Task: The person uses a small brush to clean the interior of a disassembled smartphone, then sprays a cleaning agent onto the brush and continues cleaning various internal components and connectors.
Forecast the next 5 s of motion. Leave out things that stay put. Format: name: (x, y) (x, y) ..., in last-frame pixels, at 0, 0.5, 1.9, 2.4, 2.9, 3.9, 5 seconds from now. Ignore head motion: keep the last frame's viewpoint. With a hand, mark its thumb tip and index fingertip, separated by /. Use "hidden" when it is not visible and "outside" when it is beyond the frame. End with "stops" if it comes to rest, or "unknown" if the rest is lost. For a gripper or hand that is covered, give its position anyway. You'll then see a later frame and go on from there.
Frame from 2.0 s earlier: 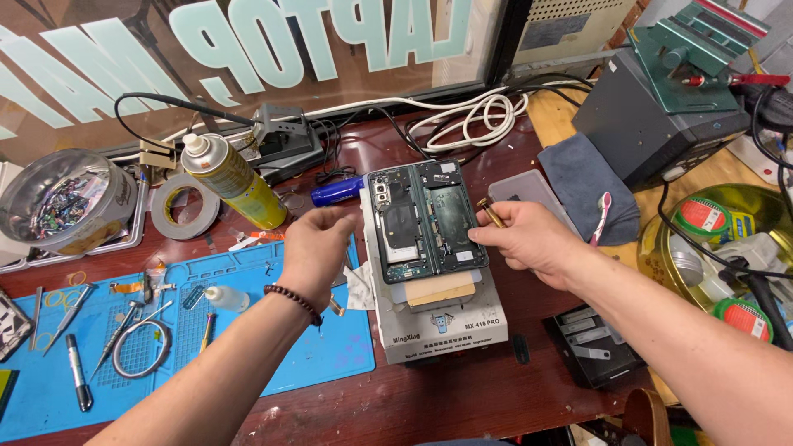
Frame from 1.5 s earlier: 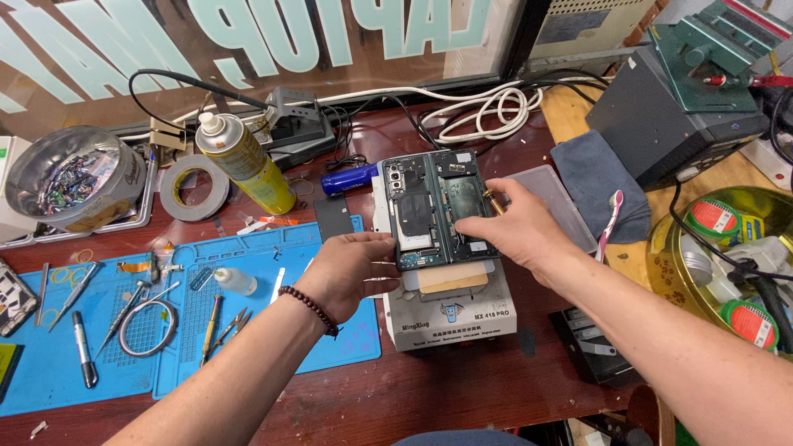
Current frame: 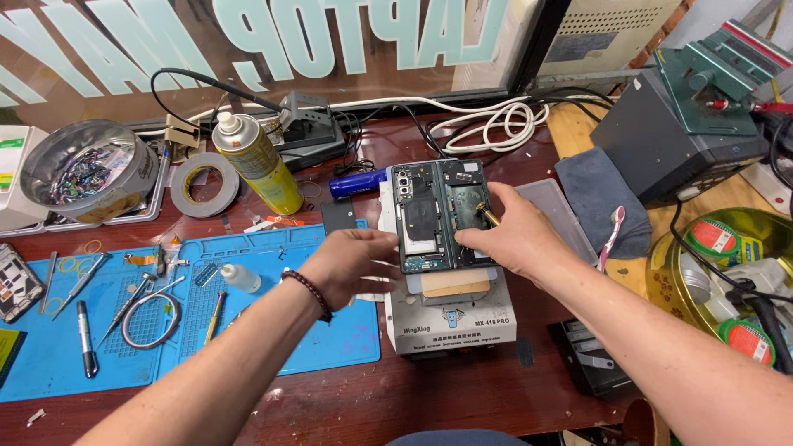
brass screwdriver: (488, 216) (489, 216) (516, 180) (448, 201) (523, 192) (626, 179) hidden
pink and white toothbrush: (611, 238) (611, 238) (611, 238) (611, 238) (611, 238) (602, 211) (231, 119)
small black flex cable: (344, 296) (344, 296) (367, 262) (417, 235) (416, 230) (430, 195) (247, 192)
left hand: (392, 239)/(394, 244) (324, 276)/(323, 278) (358, 248)/(353, 242) (396, 216)/(406, 213) (407, 224)/(412, 232) (424, 186)/(428, 192) (247, 183)/(262, 178)
right hand: (460, 240)/(486, 186) (461, 239)/(493, 188) (483, 201)/(491, 198) (418, 221)/(417, 223) (453, 200)/(436, 211) (599, 183)/(615, 191) (288, 136)/(272, 115)

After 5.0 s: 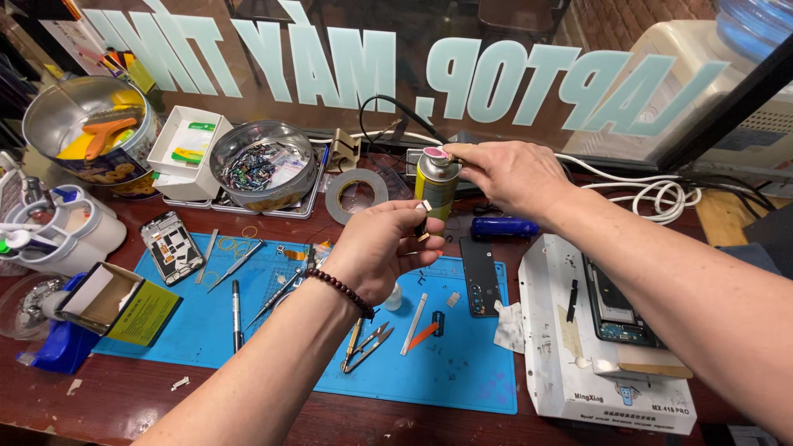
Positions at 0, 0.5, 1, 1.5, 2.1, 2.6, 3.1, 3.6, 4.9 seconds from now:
brass screwdriver: hidden hidden hidden (484, 177) hidden hidden hidden (475, 209) (717, 285)
pink and white toothbrush: (446, 155) (448, 154) (448, 158) (479, 159) (453, 150) (448, 156) (470, 160) (484, 191) (742, 329)
small black flex cable: (423, 219) (414, 215) (423, 222) (425, 208) (398, 199) (398, 201) (421, 199) hidden (572, 252)
left hand: (418, 210)/(427, 207) (410, 205)/(417, 203) (417, 208)/(421, 215) (416, 194)/(423, 200) (401, 193)/(407, 189) (396, 202)/(398, 202) (408, 193)/(414, 195) (439, 189)/(447, 188) (573, 249)/(572, 249)
right hand: (459, 173)/(445, 150) (466, 173)/(448, 144) (460, 177)/(437, 149) (466, 194)/(443, 147) (461, 166)/(447, 133) (457, 177)/(438, 149) (460, 201)/(441, 162) (494, 216)/(483, 174) (696, 286)/(693, 301)

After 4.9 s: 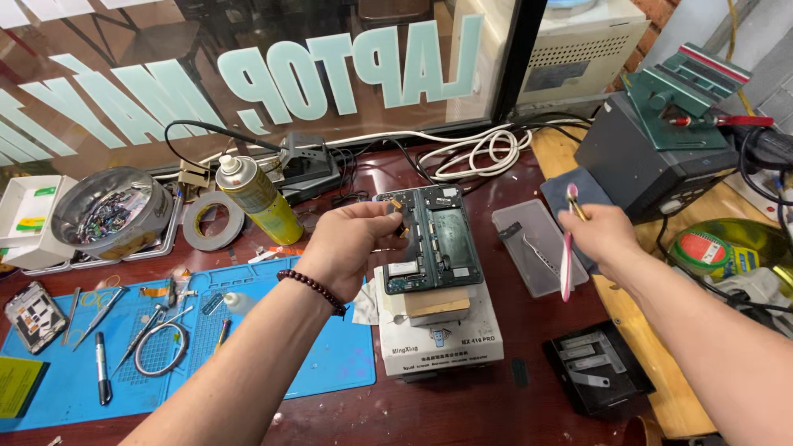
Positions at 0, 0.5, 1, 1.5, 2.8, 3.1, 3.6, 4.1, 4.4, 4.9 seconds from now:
brass screwdriver: (577, 211) (559, 223) (463, 222) (462, 223) (454, 233) (453, 233) (450, 235) (448, 236) (425, 281) (422, 299)
pink and white toothbrush: (567, 245) (566, 268) (547, 269) stops
small black flex cable: (398, 217) (370, 226) (406, 251) (421, 259) stops
left hand: (396, 214)/(398, 214) (369, 234)/(368, 228) (397, 242)/(404, 237) (403, 254)/(408, 248) (406, 274)/(400, 256) (406, 273)/(402, 257) (413, 273)/(403, 256) (415, 274)/(405, 255) (414, 272)/(404, 254) (410, 266)/(404, 259)
right hand: (560, 216)/(565, 230) (542, 231)/(560, 227) (439, 234)/(436, 237) (435, 242)/(434, 238) (434, 251)/(433, 246) (433, 251)/(432, 246) (434, 252)/(438, 250) (435, 254)/(439, 251) (428, 288)/(422, 271) (430, 306)/(418, 279)

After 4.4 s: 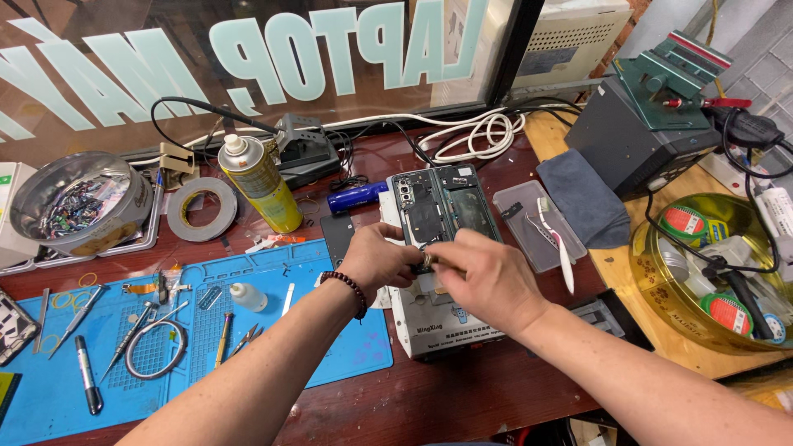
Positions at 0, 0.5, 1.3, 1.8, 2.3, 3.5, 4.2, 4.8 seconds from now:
brass screwdriver: (439, 261) (435, 280) (423, 275) (427, 274) (430, 272) hidden (456, 255) (458, 249)
left hand: (421, 255)/(407, 239) (418, 249)/(409, 243) (419, 248)/(406, 243) (418, 245)/(415, 246) (418, 249)/(415, 250) (432, 246)/(422, 247) (420, 248)/(417, 250) (422, 258)/(416, 259)
right hand: (441, 268)/(434, 252) (443, 287)/(431, 260) (440, 284)/(439, 274) (440, 277)/(425, 259) (439, 281)/(430, 259) (459, 256)/(448, 239) (450, 258)/(446, 242) (447, 256)/(448, 232)

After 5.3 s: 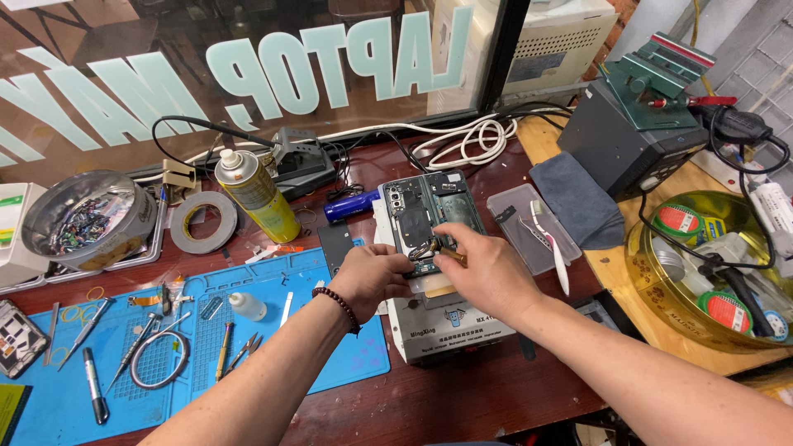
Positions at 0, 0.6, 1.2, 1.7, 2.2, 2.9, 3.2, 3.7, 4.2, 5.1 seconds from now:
brass screwdriver: (449, 251) (493, 227) (488, 229) (482, 227) (482, 227) (514, 233) (519, 233) (548, 207) (478, 184) (535, 199)
left hand: (412, 263)/(408, 264) (400, 251)/(399, 255) (397, 251)/(390, 252) (391, 250)/(386, 253) (388, 251)/(389, 254) (416, 253)/(414, 259) (415, 254)/(415, 259) (392, 241)/(399, 261) (351, 333)/(350, 339) (365, 256)/(367, 262)
right hand: (442, 257)/(444, 233) (477, 236)/(478, 242) (473, 236)/(474, 246) (467, 233)/(474, 249) (467, 232)/(471, 250) (497, 236)/(494, 250) (499, 238)/(497, 250) (530, 221)/(536, 222) (469, 189)/(467, 201) (517, 215)/(531, 207)

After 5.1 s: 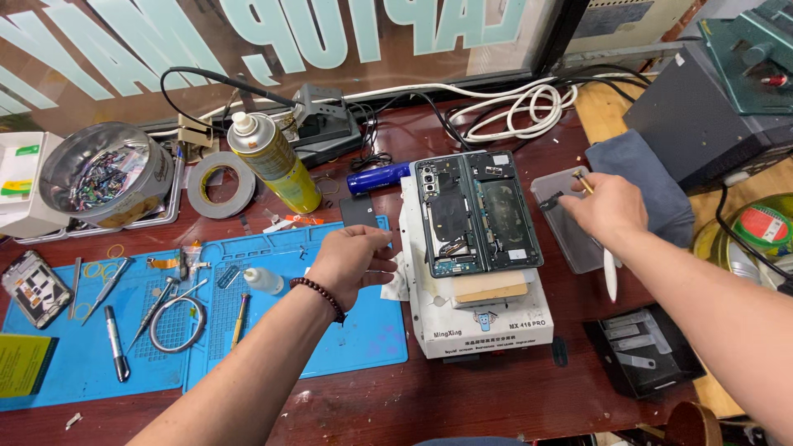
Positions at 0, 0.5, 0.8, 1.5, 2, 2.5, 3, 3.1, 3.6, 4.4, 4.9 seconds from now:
brass screwdriver: (584, 183) (557, 184) (606, 144) (548, 221) (494, 231) (488, 236) (500, 205) (488, 214) (486, 234) (481, 239) (481, 239)
small black plastic cover plate: (551, 201) (547, 206) (552, 171) (461, 251) (446, 259) (453, 263) (463, 250) (456, 236) (456, 261) (449, 264) (449, 265)
left hand: (388, 236)/(390, 242) (384, 246)/(385, 251) (408, 216)/(409, 224) (444, 241)/(452, 238) (429, 254)/(433, 251) (438, 260)/(437, 260) (455, 254)/(452, 250) (451, 245)/(448, 236) (443, 255)/(442, 252) (435, 247)/(430, 248) (438, 247)/(431, 249)
right hand: (561, 200)/(577, 192) (551, 198)/(554, 184) (570, 171)/(568, 166) (529, 241)/(523, 240) (476, 251)/(475, 250) (476, 251)/(477, 248) (478, 225)/(477, 222) (470, 231)/(468, 226) (471, 252)/(477, 248) (469, 256)/(473, 243) (467, 256)/(472, 243)

